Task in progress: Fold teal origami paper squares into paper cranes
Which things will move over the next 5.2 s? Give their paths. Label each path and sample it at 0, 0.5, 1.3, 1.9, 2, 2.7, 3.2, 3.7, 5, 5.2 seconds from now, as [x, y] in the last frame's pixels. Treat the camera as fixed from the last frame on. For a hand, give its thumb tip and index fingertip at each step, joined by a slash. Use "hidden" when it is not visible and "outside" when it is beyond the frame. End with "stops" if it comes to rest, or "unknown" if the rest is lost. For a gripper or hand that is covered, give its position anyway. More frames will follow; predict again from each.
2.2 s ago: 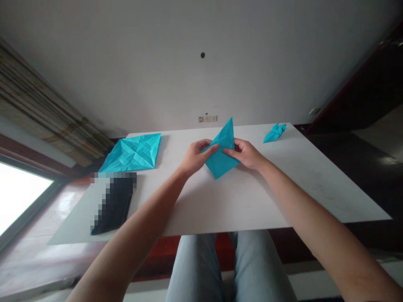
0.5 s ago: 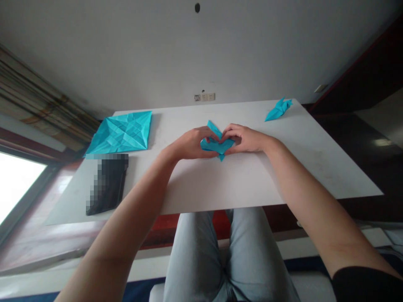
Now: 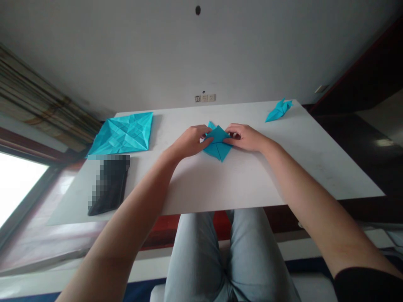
left hand: [212, 139]/[212, 140] [207, 142]/[216, 135] [210, 132]/[210, 124] [205, 131]/[209, 121] [208, 132]/[212, 123] [213, 140]/[215, 119] [222, 144]/[217, 131] [221, 148]/[221, 134] [220, 146]/[221, 128] [221, 147]/[222, 125]
right hand: [222, 142]/[222, 140] [224, 140]/[216, 134] [224, 134]/[220, 129] [225, 131]/[221, 132] [224, 131]/[222, 132] [220, 133]/[222, 133] [221, 134]/[226, 134] [219, 135]/[228, 137] [220, 140]/[225, 133] [221, 137]/[224, 134]

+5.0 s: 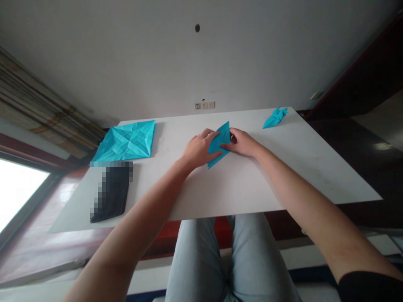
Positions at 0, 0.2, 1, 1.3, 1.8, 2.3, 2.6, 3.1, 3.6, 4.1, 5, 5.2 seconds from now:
left hand: [220, 152]/[220, 135] [221, 153]/[221, 132] [216, 149]/[220, 144] [219, 153]/[221, 140] [225, 162]/[223, 140] [225, 164]/[220, 139] [225, 168]/[219, 138] [217, 150]/[213, 132] [212, 149]/[215, 147] [212, 140]/[210, 141] [212, 145]/[214, 141] [212, 146]/[219, 144]
right hand: [220, 146]/[225, 140] [221, 144]/[224, 140] [222, 140]/[224, 125] [225, 147]/[220, 130] [229, 143]/[220, 138] [227, 143]/[226, 130] [224, 147]/[227, 137] [223, 147]/[228, 140] [228, 148]/[228, 145] [223, 140]/[229, 138] [224, 146]/[221, 131] [229, 146]/[223, 142]

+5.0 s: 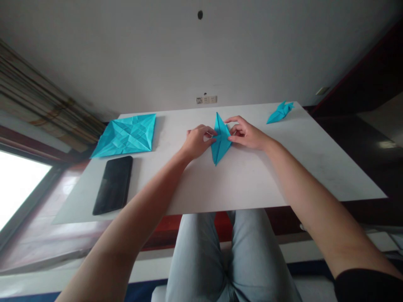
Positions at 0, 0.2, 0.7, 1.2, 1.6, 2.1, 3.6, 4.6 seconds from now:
teal folded origami paper: [220, 139] [223, 145] [220, 146] [220, 145] [223, 147] stops
left hand: [214, 140]/[216, 136] [214, 141]/[221, 139] [218, 145]/[219, 141] [221, 147]/[218, 140] [220, 147]/[222, 142] [221, 148]/[223, 147] [218, 146]/[219, 147] [221, 153]/[212, 144]
right hand: [227, 141]/[224, 125] [231, 142]/[226, 137] [225, 147]/[225, 145] [223, 144]/[220, 134] [225, 144]/[224, 141] [223, 143]/[226, 142] [223, 148]/[227, 146] [227, 152]/[233, 142]

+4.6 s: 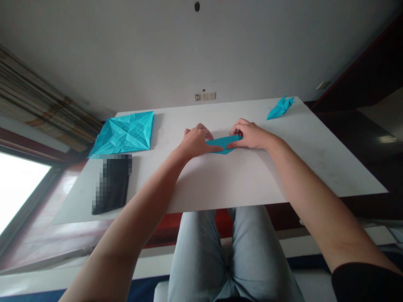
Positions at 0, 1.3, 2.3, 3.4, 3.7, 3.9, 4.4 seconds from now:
left hand: [221, 150]/[211, 142] [214, 146]/[218, 142] [221, 143]/[220, 137] [221, 143]/[221, 136] [221, 143]/[222, 137] [220, 144]/[222, 140] [220, 144]/[221, 141]
right hand: [227, 149]/[233, 139] [231, 143]/[229, 141] [223, 142]/[221, 136] [224, 143]/[221, 132] [223, 143]/[222, 134] [223, 142]/[224, 139] [224, 141]/[223, 137]

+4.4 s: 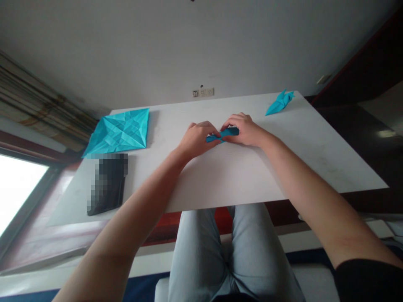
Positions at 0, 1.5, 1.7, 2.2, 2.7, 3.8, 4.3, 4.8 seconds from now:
teal folded origami paper: [223, 136] [224, 137] [224, 136] [223, 135] [223, 130] [224, 123] [223, 124] [219, 125]
left hand: [218, 141]/[219, 138] [216, 139]/[220, 136] [219, 142]/[221, 141] [220, 142]/[215, 135] [222, 136]/[216, 131] [219, 118]/[220, 115] [222, 121]/[220, 116] [221, 115]/[213, 120]
right hand: [222, 138]/[222, 133] [221, 138]/[225, 136] [223, 139]/[226, 139] [223, 140]/[225, 134] [220, 137]/[226, 114] [226, 113]/[225, 113] [225, 123]/[224, 116] [218, 126]/[227, 126]

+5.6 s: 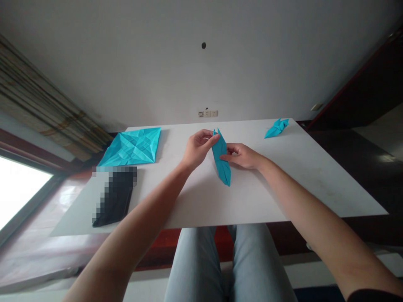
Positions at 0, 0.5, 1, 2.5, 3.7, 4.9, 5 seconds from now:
teal folded origami paper: [221, 156] [222, 153] [227, 142] [227, 137] [224, 138] [227, 143] [225, 142]
left hand: [222, 135]/[216, 138] [222, 136]/[222, 137] [229, 146]/[218, 130] [220, 136]/[214, 135] [227, 147]/[219, 147] [229, 148]/[224, 151] [228, 146]/[223, 149]
right hand: [218, 158]/[224, 157] [220, 150]/[225, 153] [226, 139]/[228, 128] [229, 140]/[231, 130] [226, 142]/[227, 132] [234, 131]/[233, 136] [232, 133]/[231, 138]

